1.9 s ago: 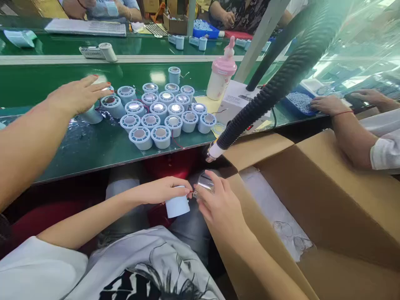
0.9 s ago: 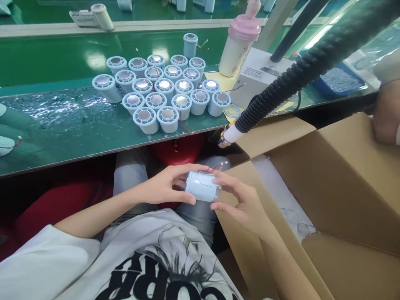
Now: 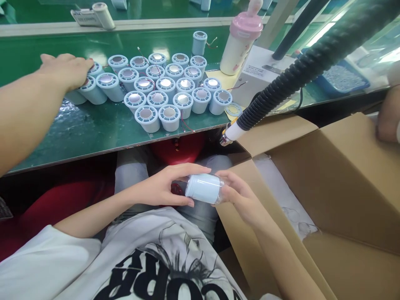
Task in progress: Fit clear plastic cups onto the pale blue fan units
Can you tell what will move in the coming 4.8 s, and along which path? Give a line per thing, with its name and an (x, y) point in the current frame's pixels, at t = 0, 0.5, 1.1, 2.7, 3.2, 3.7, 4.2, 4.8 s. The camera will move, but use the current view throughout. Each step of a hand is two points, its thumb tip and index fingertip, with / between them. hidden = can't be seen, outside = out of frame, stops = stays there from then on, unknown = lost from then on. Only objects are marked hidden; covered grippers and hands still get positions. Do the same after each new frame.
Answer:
pale blue fan unit: (203, 188) (203, 191) (202, 185) (183, 29) stops
clear plastic cup: (208, 189) (208, 192) (205, 186) (183, 31) stops
pale blue fan unit: (220, 102) (220, 102) (220, 102) (220, 102) (229, 93) (178, 174) (177, 199) (185, 187)
clear plastic cup: hidden hidden hidden hidden hidden (282, 181) (203, 179) (209, 188)
left hand: (193, 206)/(211, 171) (193, 210)/(213, 175) (196, 200)/(207, 166) (224, 83)/(212, 74) (238, 82)/(221, 91) (169, 129)/(192, 169) (200, 193)/(192, 199) (194, 191)/(197, 183)
right hand: (219, 184)/(213, 179) (219, 172)/(207, 190) (217, 190)/(218, 172) unknown

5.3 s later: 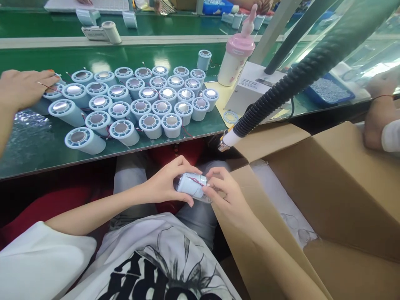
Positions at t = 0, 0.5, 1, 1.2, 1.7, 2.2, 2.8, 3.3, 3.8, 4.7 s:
pale blue fan unit: (192, 186) (196, 181) (196, 188) (197, 190) (197, 190) (219, 158) (210, 159) (212, 158) (202, 195) (204, 197)
clear plastic cup: (201, 188) (200, 182) (200, 189) (201, 191) (201, 191) (222, 160) (214, 160) (215, 160) (208, 196) (208, 198)
left hand: (195, 204)/(201, 175) (195, 196)/(201, 169) (190, 209)/(206, 171) (189, 210)/(205, 172) (189, 211)/(206, 173) (218, 160)/(223, 146) (205, 164)/(208, 146) (210, 162)/(209, 147) (190, 215)/(210, 183) (188, 221)/(209, 175)
right hand: (205, 186)/(207, 197) (203, 198)/(202, 182) (205, 208)/(208, 181) (207, 206)/(209, 180) (211, 193)/(210, 180) (230, 163)/(223, 160) (224, 160)/(216, 160) (223, 155)/(212, 161) (221, 179)/(211, 194) (210, 219)/(214, 183)

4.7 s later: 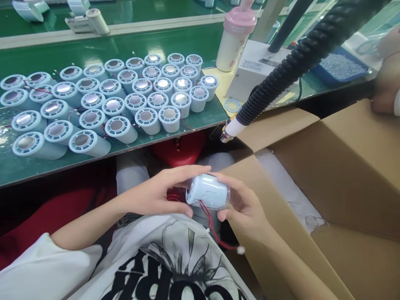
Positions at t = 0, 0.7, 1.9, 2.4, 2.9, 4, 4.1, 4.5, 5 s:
pale blue fan unit: (207, 193) (201, 199) (143, 0) (162, 14) (186, 31) stops
clear plastic cup: (211, 193) (205, 200) (152, 16) (161, 26) (172, 38) stops
pale blue fan unit: (208, 87) (208, 87) (208, 87) (208, 87) (210, 58) (190, 176) (193, 177) (196, 175) (198, 184)
left hand: (192, 218)/(212, 169) (192, 223)/(209, 175) (154, 50)/(144, 9) (173, 40)/(162, 40) (218, 69)/(206, 67) (195, 197)/(200, 165) (195, 197)/(202, 165) (198, 191)/(202, 161) (193, 205)/(206, 165)

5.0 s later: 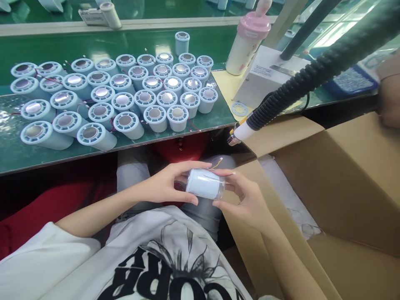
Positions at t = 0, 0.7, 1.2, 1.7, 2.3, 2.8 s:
pale blue fan unit: (203, 184) (221, 148) (207, 178) (207, 185) (205, 188) (203, 188)
clear plastic cup: (209, 186) (225, 152) (214, 180) (214, 187) (211, 190) (209, 189)
left hand: (198, 205)/(213, 166) (220, 151)/(225, 135) (198, 197)/(216, 161) (194, 206)/(217, 167) (191, 207)/(215, 170) (193, 207)/(214, 175)
right hand: (215, 202)/(216, 175) (221, 163)/(232, 150) (219, 196)/(222, 171) (220, 202)/(221, 174) (222, 183)/(215, 185) (223, 171)/(210, 207)

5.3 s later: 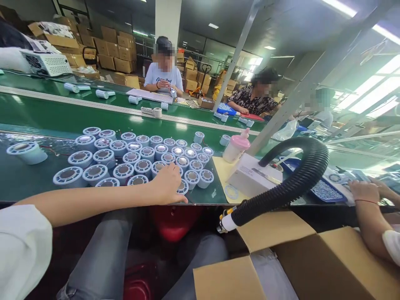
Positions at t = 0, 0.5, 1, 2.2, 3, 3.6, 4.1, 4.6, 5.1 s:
pale blue fan unit: (180, 188) (180, 204) (173, 248) (182, 260) (183, 266) (216, 235) (211, 233) (195, 274) (189, 281)
clear plastic cup: hidden hidden hidden (191, 264) (188, 269) (217, 239) (212, 237) (198, 278) (195, 286)
left hand: (189, 202)/(175, 184) (178, 211)/(180, 195) (182, 222)/(184, 234) (178, 287)/(194, 246) (172, 297)/(195, 243) (220, 235)/(223, 223) (207, 238)/(213, 218) outside/(206, 252) outside/(202, 257)

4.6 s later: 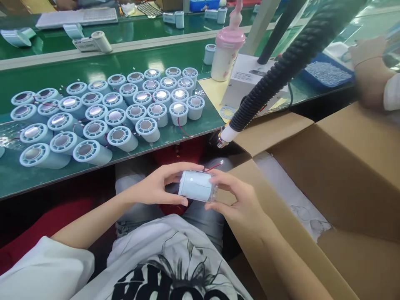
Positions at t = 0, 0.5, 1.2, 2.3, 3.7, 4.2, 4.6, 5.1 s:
pale blue fan unit: (196, 186) (192, 192) (192, 192) (208, 154) hidden hidden hidden hidden
clear plastic cup: (201, 187) (199, 193) (198, 194) (211, 158) hidden hidden hidden hidden
left hand: (187, 206)/(204, 168) (181, 214)/(199, 172) (181, 212)/(199, 172) (208, 158)/(214, 138) unknown
right hand: (206, 206)/(209, 181) (206, 208)/(206, 180) (209, 182)/(205, 188) (222, 153)/(208, 155) outside (295, 202)/(297, 198) (302, 199)/(303, 199) (228, 191)/(217, 175)

